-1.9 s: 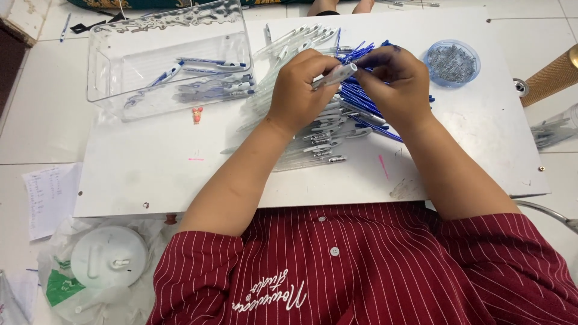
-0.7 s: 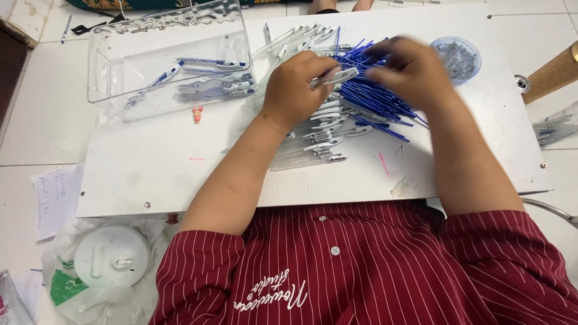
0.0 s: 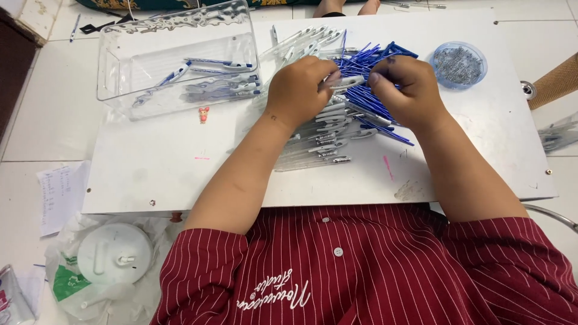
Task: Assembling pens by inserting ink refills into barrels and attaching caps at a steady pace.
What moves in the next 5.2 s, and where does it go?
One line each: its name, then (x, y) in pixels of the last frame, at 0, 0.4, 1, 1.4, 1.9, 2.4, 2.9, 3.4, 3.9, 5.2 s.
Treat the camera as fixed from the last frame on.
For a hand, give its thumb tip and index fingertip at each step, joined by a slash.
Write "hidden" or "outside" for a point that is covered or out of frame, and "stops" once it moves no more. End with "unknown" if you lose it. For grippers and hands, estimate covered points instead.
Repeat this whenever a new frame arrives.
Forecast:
clear pen barrel with white clip: (341, 83) (341, 82) (346, 81) (336, 57) (336, 55) (342, 62) (346, 83) (339, 54) (330, 47) (344, 70)
left hand: (333, 76)/(337, 74) (330, 79)/(333, 78) (349, 89)/(348, 73) (332, 68)/(331, 53) (330, 67)/(336, 49) (332, 73)/(340, 58) (322, 85)/(340, 78) (329, 65)/(335, 50) (322, 61)/(324, 49) (336, 78)/(341, 66)
right hand: (373, 76)/(372, 86) (372, 79)/(370, 88) (370, 72)/(372, 93) (374, 83)/(374, 72) (378, 64)/(376, 60) (379, 62)/(376, 55) (363, 82)/(364, 75) (425, 36)/(437, 8) (404, 73)/(402, 66) (381, 65)/(377, 58)

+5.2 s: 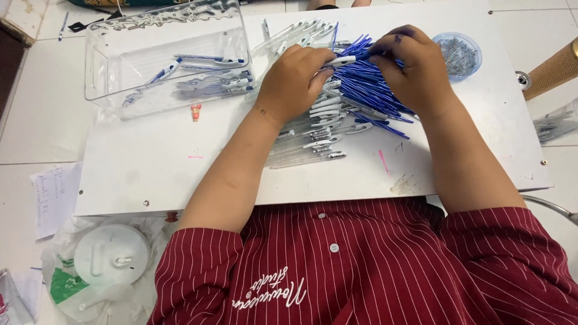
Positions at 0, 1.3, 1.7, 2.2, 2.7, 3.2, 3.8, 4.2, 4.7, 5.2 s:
clear pen barrel with white clip: (338, 62) (319, 33) hidden hidden hidden hidden hidden hidden hidden hidden
clear pen barrel with white clip: hidden hidden hidden hidden hidden (316, 45) (341, 39) (342, 49) (344, 59) (331, 41)
left hand: (330, 71)/(334, 58) (306, 43)/(312, 28) (221, 14)/(217, 61) (291, 53)/(279, 49) (275, 72)/(270, 74) (289, 49)/(294, 47) (331, 63)/(328, 41) (319, 64)/(330, 51) (321, 71)/(333, 56) (310, 59)/(316, 52)
right hand: (375, 56)/(371, 49) (390, 37)/(383, 23) (442, 21)/(443, 30) (426, 26)/(431, 29) (445, 38)/(453, 38) (450, 60)/(445, 51) (436, 14)/(431, 11) (379, 52)/(377, 47) (376, 56)/(373, 51) (370, 80)/(368, 64)

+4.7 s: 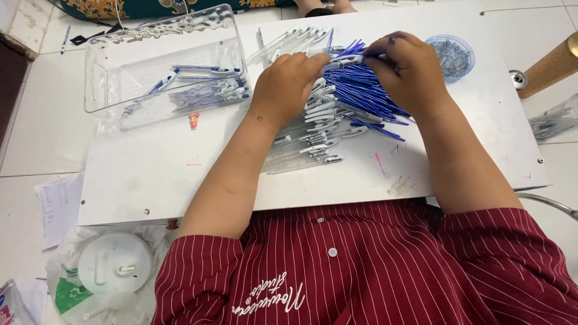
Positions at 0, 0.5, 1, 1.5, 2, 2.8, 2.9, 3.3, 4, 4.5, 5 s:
clear pen barrel with white clip: (338, 62) (325, 45) (324, 48) (324, 48) (326, 50) (326, 45) (326, 45) (326, 45) (319, 42) (323, 45) (323, 46)
thin blue ink refill: hidden hidden hidden (369, 36) (370, 37) (371, 36) (369, 38) (371, 36) (351, 25) (358, 28) (359, 31)
left hand: (315, 75)/(327, 60) (305, 63)/(310, 56) (304, 66)/(308, 58) (302, 65)/(308, 56) (304, 65)/(312, 55) (304, 62)/(309, 52) (304, 62)/(311, 53) (305, 62)/(311, 53) (302, 58)/(305, 50) (304, 62)/(308, 53) (306, 63)/(309, 53)
right hand: (369, 59)/(366, 54) (365, 82)/(363, 67) (370, 64)/(366, 60) (398, 32)/(386, 30) (400, 29)/(391, 31) (404, 29)/(392, 30) (402, 30)/(390, 31) (404, 29)/(392, 29) (393, 37)/(396, 20) (383, 63)/(382, 58) (376, 60)/(381, 51)

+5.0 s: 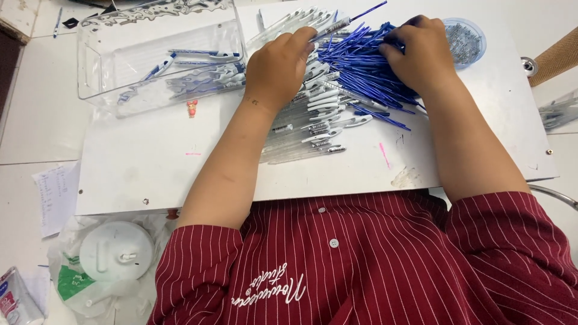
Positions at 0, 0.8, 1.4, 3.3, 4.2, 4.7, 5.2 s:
clear pen barrel with white clip: (327, 30) (325, 30) (328, 35) (329, 35) (337, 44) (338, 47) (337, 49)
thin blue ink refill: (365, 13) (361, 13) (365, 25) (359, 25) hidden hidden hidden
dark blue pen plunger cap: hidden (401, 4) (393, 12) (387, 16) (372, 36) (372, 42) (370, 44)
left hand: (308, 48)/(311, 38) (303, 47)/(309, 37) (307, 49)/(313, 39) (310, 49)/(315, 37) (317, 55)/(319, 47) (318, 57)/(321, 55) (317, 58)/(318, 57)
right hand: (382, 45)/(387, 36) outside (419, 7)/outside (416, 8)/(411, 1) (389, 34)/(383, 30) (384, 33)/(383, 51) (379, 43)/(375, 39)

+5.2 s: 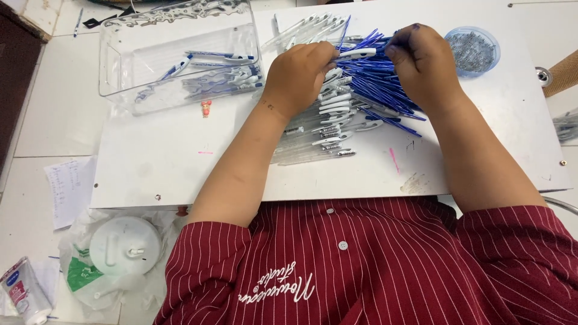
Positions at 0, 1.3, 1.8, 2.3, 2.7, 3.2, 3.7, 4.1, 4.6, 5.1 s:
clear pen barrel with white clip: (350, 54) (354, 51) (358, 56) (359, 56) (366, 53) (365, 45) (366, 27) (360, 30) (372, 44) (363, 39)
dark blue pen plunger cap: (383, 50) (386, 44) (394, 40) (401, 36) (408, 33) (429, 22) (427, 19) (416, 27) (421, 37) (413, 31)
left hand: (330, 62)/(332, 61) (333, 64)/(334, 60) (333, 68)/(340, 64) (336, 68)/(341, 64) (334, 66)/(358, 54) (315, 43)/(349, 44) (311, 33)/(330, 23) (308, 25)/(326, 27) (333, 55)/(343, 43) (323, 47)/(333, 38)
right hand: (392, 49)/(389, 45) (395, 47)/(392, 40) (392, 45)/(387, 63) (393, 47)/(388, 59) (411, 25)/(407, 29) (438, 13)/(430, 10) (430, 13)/(430, 7) (425, 21)/(419, 19) (432, 14)/(429, 59) (425, 10)/(415, 44)

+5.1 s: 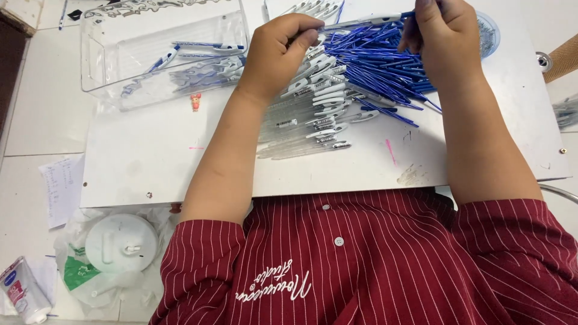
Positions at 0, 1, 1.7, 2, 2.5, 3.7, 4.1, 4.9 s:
clear pen barrel with white clip: (356, 23) (348, 22) (351, 25) (351, 27) (365, 32) (359, 20) (361, 28) (359, 27)
left hand: (314, 33)/(324, 23) (305, 30)/(316, 23) (312, 32)/(323, 25) (311, 35)/(322, 27) (329, 53)/(334, 42) (325, 35)/(319, 31) (326, 42)/(320, 44) (323, 38)/(323, 46)
right hand: outside/(410, 28) (409, 18)/(417, 3) (396, 25)/(398, 16) (394, 24)/(396, 17) (423, 3)/outside outside (425, 2)/(415, 15) (411, 14)/(405, 9)

